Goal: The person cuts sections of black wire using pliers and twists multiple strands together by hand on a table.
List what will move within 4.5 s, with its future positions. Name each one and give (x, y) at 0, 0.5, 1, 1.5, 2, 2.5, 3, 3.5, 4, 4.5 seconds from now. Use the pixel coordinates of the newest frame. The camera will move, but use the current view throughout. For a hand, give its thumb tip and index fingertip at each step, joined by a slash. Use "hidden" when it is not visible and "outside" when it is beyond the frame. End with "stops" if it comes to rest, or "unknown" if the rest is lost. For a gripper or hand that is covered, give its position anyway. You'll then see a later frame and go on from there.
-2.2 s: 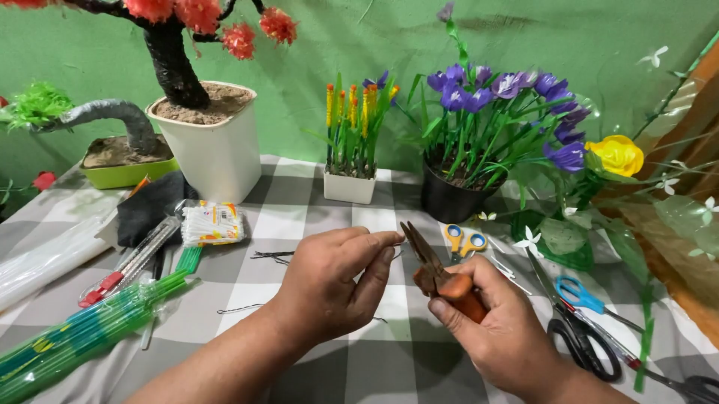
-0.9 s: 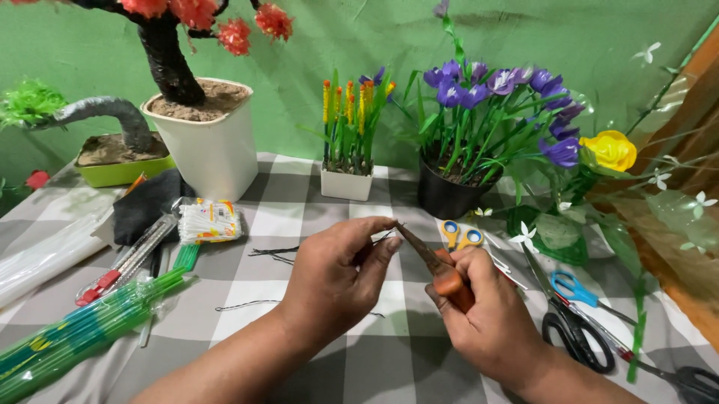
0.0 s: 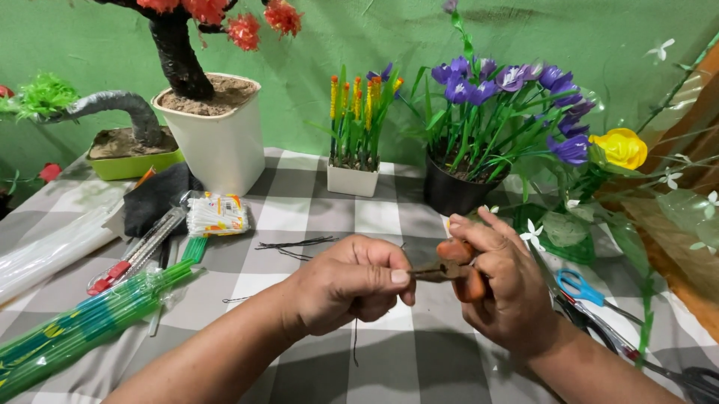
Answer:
orange-handled pliers: (458, 269) (461, 276) (454, 253) (455, 259) (460, 261) (443, 265) stops
twisted black wire: (356, 325) (368, 333) (346, 338) (365, 315) (368, 315) (391, 228) stops
left hand: (404, 280)/(405, 299) (410, 292)/(413, 302) (408, 254)/(413, 253) (406, 262)/(410, 268) (397, 253)/(410, 259) (385, 233)/(387, 252) (385, 235)/(385, 260) (387, 234)/(395, 244) (386, 235)/(394, 247) (387, 237)/(390, 255)
right hand: (463, 270)/(472, 268) (469, 273)/(480, 268) (473, 258)/(473, 252) (469, 261)/(466, 251) (452, 268)/(461, 262) (440, 283)/(451, 276) (440, 287)/(450, 280) (444, 290)/(451, 279) (449, 291)/(454, 280) (454, 293)/(454, 278)

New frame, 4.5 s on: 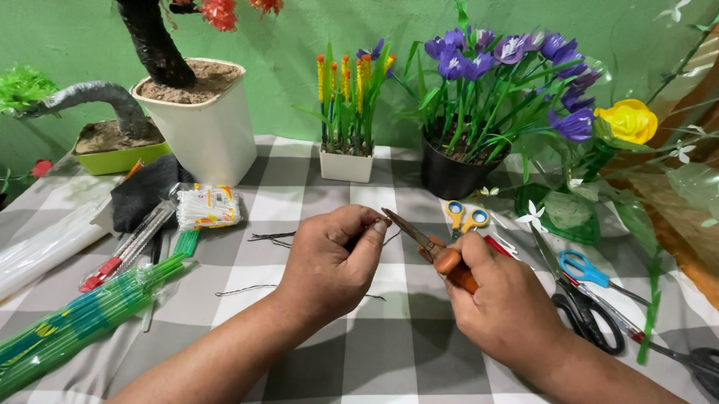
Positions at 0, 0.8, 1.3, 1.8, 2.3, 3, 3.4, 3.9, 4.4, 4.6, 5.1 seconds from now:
orange-handled pliers: (440, 255) (439, 255) (438, 257) (434, 264) (433, 267) (446, 267) (418, 276) stops
twisted black wire: (384, 220) (383, 219) (383, 221) (384, 224) (384, 222) (329, 278) (340, 302) (415, 259) (416, 260) (409, 267) (420, 257)
left hand: (379, 226)/(383, 244) (380, 228)/(384, 248) (382, 226)/(391, 242) (377, 232)/(372, 258) (378, 229)/(390, 240) (366, 205)/(373, 216) (405, 241)/(405, 254) (411, 259)/(417, 273) (403, 253)/(381, 289) (409, 267)/(361, 284) (397, 254)/(375, 278)
right hand: (453, 280)/(452, 264) (455, 283)/(454, 264) (450, 279)/(450, 268) (439, 289)/(446, 275) (433, 288)/(444, 280) (463, 290)/(472, 267) (431, 240)/(430, 227) (416, 257)/(418, 259) (451, 265)/(453, 263) (446, 288)/(429, 277) (453, 213)/(447, 197)

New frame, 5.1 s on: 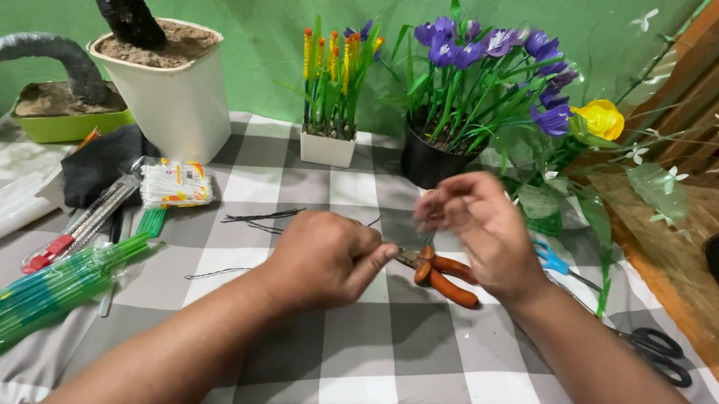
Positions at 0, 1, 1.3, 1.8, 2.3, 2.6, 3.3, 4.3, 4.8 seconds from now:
twisted black wire: (413, 247) (407, 233) (405, 249) (405, 236) (408, 235) (412, 242) (404, 234) stops
left hand: (392, 243)/(366, 267) (378, 235)/(338, 253) (387, 245)/(334, 264) (381, 229)/(334, 239) (383, 243)/(337, 263) (386, 249)/(340, 264) (372, 235)/(326, 247) (382, 236)/(334, 239) (375, 239)/(330, 254)
right hand: (451, 203)/(442, 187) (451, 224)/(446, 192) (421, 276)/(425, 262) (469, 198)/(463, 230) (443, 234)/(448, 226) (443, 235)/(452, 233) (426, 249)/(444, 236) (459, 229)/(437, 226) (449, 235)/(457, 233)

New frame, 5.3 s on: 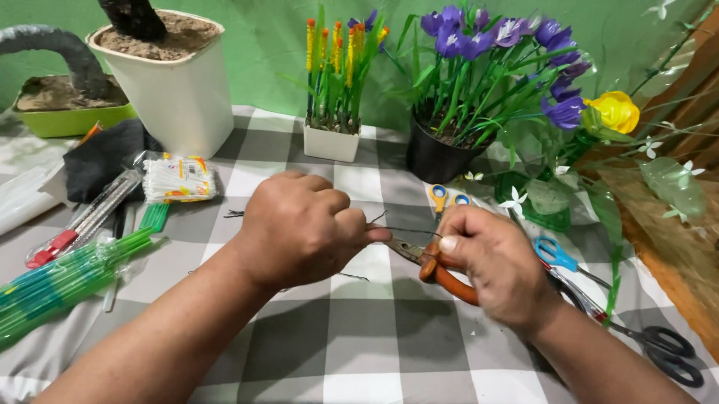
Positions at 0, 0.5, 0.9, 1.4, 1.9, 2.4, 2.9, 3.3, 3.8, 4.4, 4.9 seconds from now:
twisted black wire: (409, 231) (402, 247) (405, 218) (391, 202) (414, 235) (416, 249) (411, 241) (391, 245) (403, 243) (404, 220) (411, 256)
left hand: (393, 232)/(335, 231) (399, 254)/(367, 250) (387, 219)/(402, 191) (386, 218)/(383, 241) (394, 251)/(368, 268) (396, 266)/(375, 298) (397, 246)/(354, 264) (391, 238)/(337, 231) (372, 232)/(330, 245) (374, 213)/(338, 222) (413, 266)/(371, 295)
right hand: (445, 243)/(443, 252) (419, 263)/(410, 247) (425, 228)/(421, 227) (427, 238)/(429, 224) (448, 224)/(457, 196) (438, 244)/(447, 237) (432, 251)/(435, 236) (414, 251)/(419, 265) (432, 270)/(432, 255) (450, 214)/(447, 233) (411, 262)/(418, 255)

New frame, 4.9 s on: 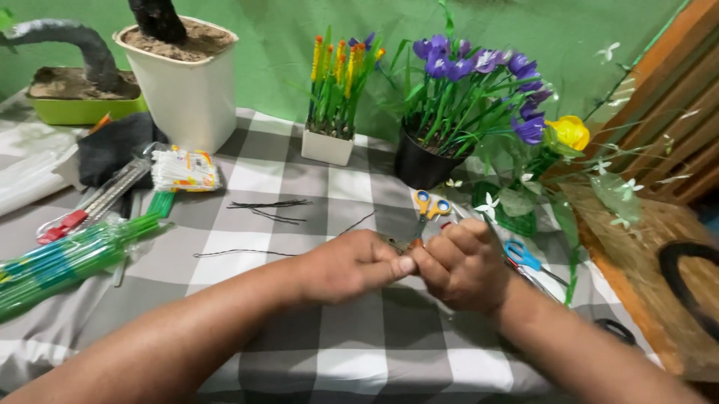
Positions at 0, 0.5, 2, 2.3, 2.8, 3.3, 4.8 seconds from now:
twisted black wire: (409, 254) (390, 260) (395, 247) (392, 246) (387, 229) (384, 230) (361, 258)
left hand: (412, 261)/(371, 289) (389, 254)/(360, 252) (395, 232)/(364, 259) (393, 248)/(357, 245) (379, 224)/(377, 228) (362, 220)/(360, 228) (343, 256)/(338, 257)
right hand: (408, 260)/(415, 253) (396, 272)/(408, 288) (403, 247)/(404, 239) (400, 247)/(406, 274) (399, 231)/(388, 225) (397, 235)/(392, 235) (389, 270)/(378, 271)

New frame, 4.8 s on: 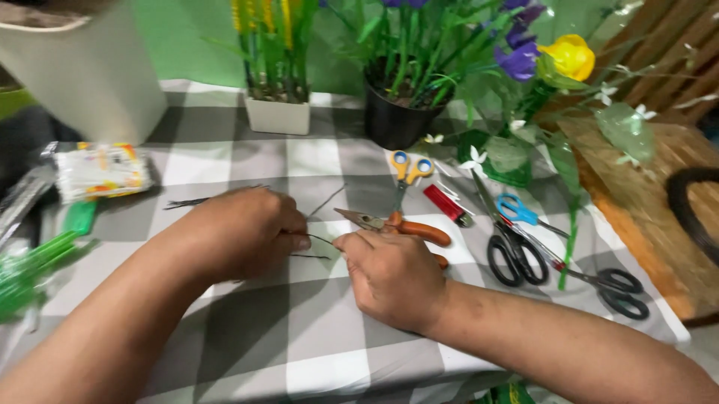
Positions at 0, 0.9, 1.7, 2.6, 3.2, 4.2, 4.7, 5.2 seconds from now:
twisted black wire: (321, 239) (274, 298) (273, 284) (257, 279) (255, 280) (235, 294) (256, 296) (256, 296)
pack of green straws: (17, 275) (17, 275) (17, 275) outside outside outside outside outside
translucent white stick: outside outside outside (17, 266) (61, 217) (188, 327) (282, 299) (328, 240)
pack of cotton swabs: (102, 172) (102, 172) (102, 172) (114, 145) (147, 157) stops
black stick: outside outside outside (95, 219) (152, 207) (208, 207) stops
left hand: (302, 238)/(298, 240) (208, 286)/(227, 274) (206, 293)/(211, 296) (201, 309)/(190, 312) (176, 276)/(173, 265) (206, 311)/(214, 297) (14, 336)/outside outside
right hand: (351, 250)/(340, 252) (597, 258)/(596, 241) (316, 265)/(286, 222) (166, 216)/(139, 211) (217, 195)/(225, 199) (241, 316)/(232, 306) (342, 268)/(339, 264) (374, 226)/(370, 219)

